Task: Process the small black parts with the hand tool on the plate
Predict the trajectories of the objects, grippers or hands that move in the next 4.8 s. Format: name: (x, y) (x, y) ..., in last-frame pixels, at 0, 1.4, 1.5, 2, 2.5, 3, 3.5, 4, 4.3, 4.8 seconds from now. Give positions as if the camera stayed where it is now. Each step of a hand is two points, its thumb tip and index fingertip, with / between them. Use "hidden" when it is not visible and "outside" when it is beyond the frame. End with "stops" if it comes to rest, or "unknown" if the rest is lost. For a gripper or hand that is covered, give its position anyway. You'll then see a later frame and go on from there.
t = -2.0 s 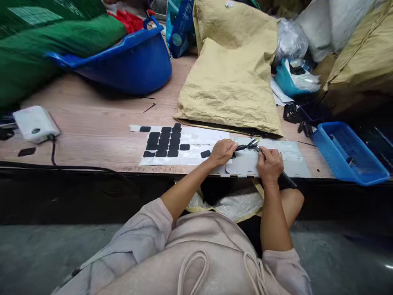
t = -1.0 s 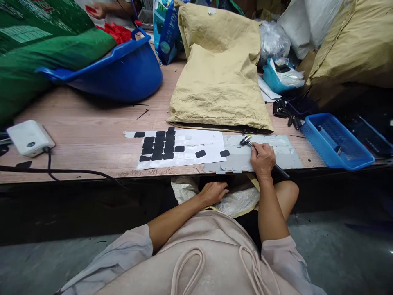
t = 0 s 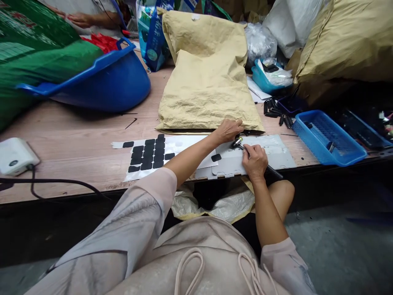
small hammer with black grip: (248, 152) (249, 155) (248, 154) (244, 151) (239, 152) (237, 153) (236, 153) (244, 151) stops
small black plastic part: hidden (220, 152) (220, 152) (221, 152) (221, 152) (221, 152) (221, 152) (221, 151) (220, 150) (224, 197)
left hand: (234, 132)/(238, 133) (220, 156)/(221, 151) (221, 156)/(221, 151) (221, 155)/(221, 151) (221, 155)/(221, 151) (221, 155)/(221, 152) (221, 156)/(220, 152) (219, 153)/(220, 152) (217, 148)/(217, 155) (222, 197)/(224, 197)
right hand: (245, 150)/(243, 146) (245, 153)/(242, 150) (244, 154)/(242, 150) (244, 151)/(240, 146) (237, 153)/(234, 146) (236, 152)/(232, 146) (235, 153)/(230, 146) (241, 150)/(239, 145) stops

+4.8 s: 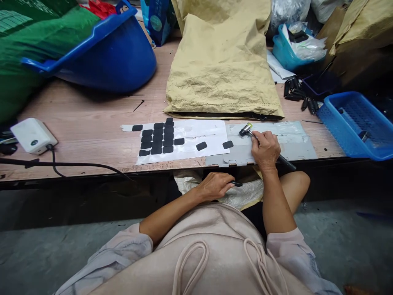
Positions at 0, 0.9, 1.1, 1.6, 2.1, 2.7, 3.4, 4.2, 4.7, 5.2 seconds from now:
small hammer with black grip: (257, 140) (257, 140) (257, 140) (257, 141) (251, 141) (243, 144) (253, 140) stops
small black plastic part: hidden hidden hidden (227, 130) (225, 138) (225, 138) (226, 137) (237, 183) hidden hidden
left hand: (233, 185)/(234, 184) (233, 115)/(238, 114) (236, 116)/(238, 110) (227, 133)/(226, 131) (225, 141)/(225, 138) (225, 140)/(226, 139) (225, 138)/(226, 138) (234, 183)/(235, 182) (234, 156)/(235, 158) (221, 107)/(225, 102)
right hand: (254, 137)/(251, 132) (254, 138)/(251, 132) (254, 138)/(251, 132) (254, 138)/(252, 132) (250, 140)/(246, 132) (240, 144)/(235, 134) (250, 137)/(249, 133) stops

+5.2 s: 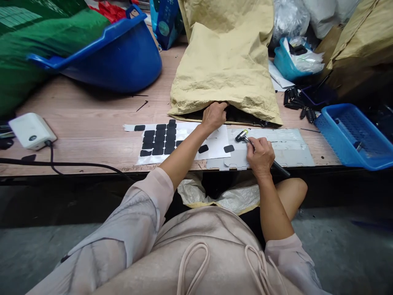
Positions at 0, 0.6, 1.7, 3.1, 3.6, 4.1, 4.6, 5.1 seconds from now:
left hand: (224, 112)/(227, 108) (236, 115)/(232, 111) (225, 145)/(225, 143) (222, 138)/(220, 146) (222, 138)/(219, 146) (224, 140)/(221, 147) (224, 143)/(223, 142) (225, 143)/(224, 143)
right hand: (249, 143)/(248, 138) (249, 144)/(248, 138) (248, 142)/(244, 134) (252, 141)/(249, 135) (252, 140)/(249, 135) (253, 139)/(251, 133) (244, 144)/(239, 137) (244, 143)/(239, 137)

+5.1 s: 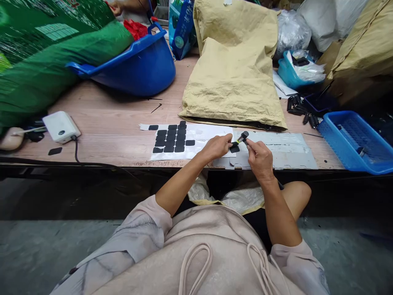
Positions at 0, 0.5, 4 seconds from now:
small hammer with black grip: (251, 148) (251, 146) (265, 149)
right hand: (249, 145)/(244, 139) (250, 144)/(245, 137) (261, 146)/(260, 141)

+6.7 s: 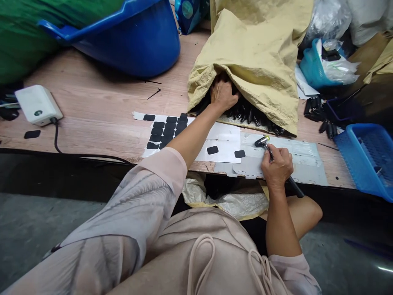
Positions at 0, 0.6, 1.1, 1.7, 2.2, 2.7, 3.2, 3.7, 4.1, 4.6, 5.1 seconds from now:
small hammer with black grip: (271, 154) (271, 152) (272, 152) (270, 152) (270, 152) (270, 151) (259, 166) (248, 165) (244, 165) (267, 153) (265, 153)
small black plastic part: hidden hidden (186, 133) (186, 133) (186, 136) (216, 144) (235, 154) (231, 155) (230, 155) (237, 153) (240, 177)
left hand: (238, 92)/(233, 82) (233, 112)/(230, 113) (234, 124)/(237, 119) (216, 138)/(213, 125) (190, 138)/(188, 128) (213, 149)/(214, 137) (231, 158)/(231, 154) (232, 158)/(232, 155) (232, 157)/(232, 154) (231, 151)/(231, 155) (235, 179)/(235, 175)
right hand: (268, 152)/(267, 145) (268, 151)/(267, 144) (268, 151)/(267, 144) (267, 150)/(267, 144) (267, 151)/(266, 144) (267, 149)/(267, 144) (257, 164)/(256, 153) (249, 165)/(244, 153) (244, 164)/(239, 153) (264, 151)/(262, 145) (262, 151)/(261, 145)

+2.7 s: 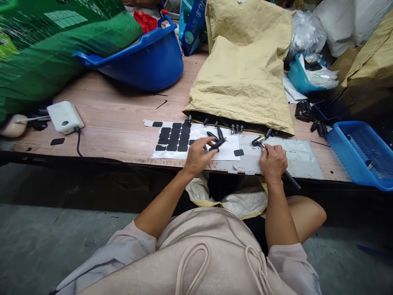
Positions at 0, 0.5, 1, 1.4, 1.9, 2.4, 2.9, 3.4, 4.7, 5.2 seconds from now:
small hammer with black grip: (267, 151) (256, 163) (246, 161) (243, 162) (264, 152) (263, 152) (262, 154) (261, 153) (251, 156) (250, 158)
small black plastic part: (217, 144) (234, 154) (231, 154) (229, 154) (236, 152) (239, 172) (224, 199) hidden hidden hidden
small black plastic part: (212, 136) (212, 136) (212, 136) (212, 136) (212, 136) (212, 136) (212, 136) (210, 136) (234, 152) (233, 152)
left hand: (214, 149)/(215, 139) (231, 158)/(230, 154) (232, 158)/(232, 155) (232, 157)/(232, 154) (230, 151)/(231, 155) (235, 175)/(235, 173) (225, 195)/(226, 196) (214, 136)/(212, 137) (233, 155)/(232, 152) (230, 155)/(233, 152)
right hand: (264, 149)/(263, 144) (255, 160)/(253, 152) (247, 161)/(242, 151) (243, 161)/(237, 152) (261, 150)/(259, 145) (260, 151)/(258, 145) (259, 151)/(258, 145) (259, 151)/(258, 145) (251, 155)/(247, 146) (248, 157)/(244, 148)

